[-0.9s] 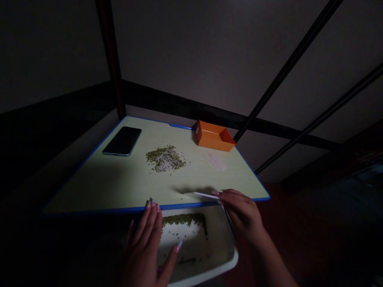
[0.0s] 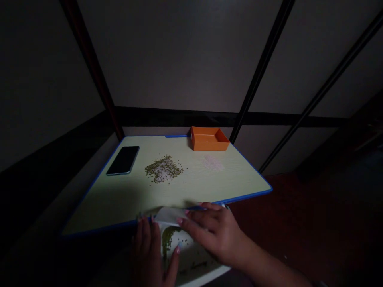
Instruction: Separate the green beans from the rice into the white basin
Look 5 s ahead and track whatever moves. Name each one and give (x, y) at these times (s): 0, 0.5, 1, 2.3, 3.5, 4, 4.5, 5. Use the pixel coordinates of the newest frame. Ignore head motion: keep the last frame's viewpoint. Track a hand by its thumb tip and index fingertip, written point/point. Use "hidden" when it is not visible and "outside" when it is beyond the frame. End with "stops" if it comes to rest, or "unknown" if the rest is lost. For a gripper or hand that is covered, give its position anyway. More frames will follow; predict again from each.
white paper card: (171, 216) (151, 207) (168, 195) (203, 165) (185, 191) (190, 186) (200, 172) (228, 205)
white plastic basin: (190, 255) (206, 265) (192, 258) (193, 240) (192, 243) (192, 243) (192, 244) (196, 249)
green beans mixed with rice: (163, 169) (163, 169) (163, 169) (163, 169) (163, 176) stops
left hand: (171, 247)/(158, 223) (162, 252)/(155, 227) (168, 248)/(159, 221) (169, 245)/(158, 219) (169, 246)/(158, 219) (170, 245)/(159, 218) (167, 244)/(159, 219) (172, 247)/(165, 222)
right hand: (192, 229)/(181, 221) (157, 231)/(145, 214) (173, 217)/(161, 202) (217, 177)/(202, 166) (200, 189)/(189, 191) (207, 187)/(195, 187) (213, 181)/(203, 176) (240, 213)/(234, 206)

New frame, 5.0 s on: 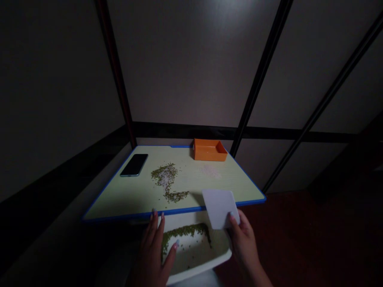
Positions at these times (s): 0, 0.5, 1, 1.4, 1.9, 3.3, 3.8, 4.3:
white paper card: (220, 208) (205, 221) (199, 220) (198, 217) (194, 223) (212, 178) (206, 181) (205, 183)
white plastic basin: (189, 245) (175, 251) (172, 244) (170, 240) (169, 247) hidden hidden (161, 246)
left hand: (169, 241)/(164, 217) (149, 241)/(144, 219) (148, 239)/(145, 218) (152, 245)/(150, 217) (154, 240)/(141, 215) unknown
right hand: (229, 214)/(226, 211) (215, 222)/(209, 216) (208, 218)/(204, 214) (208, 216)/(204, 213) (204, 222)/(200, 218) (221, 176)/(221, 170) (212, 173)/(210, 170) (210, 175)/(208, 172)

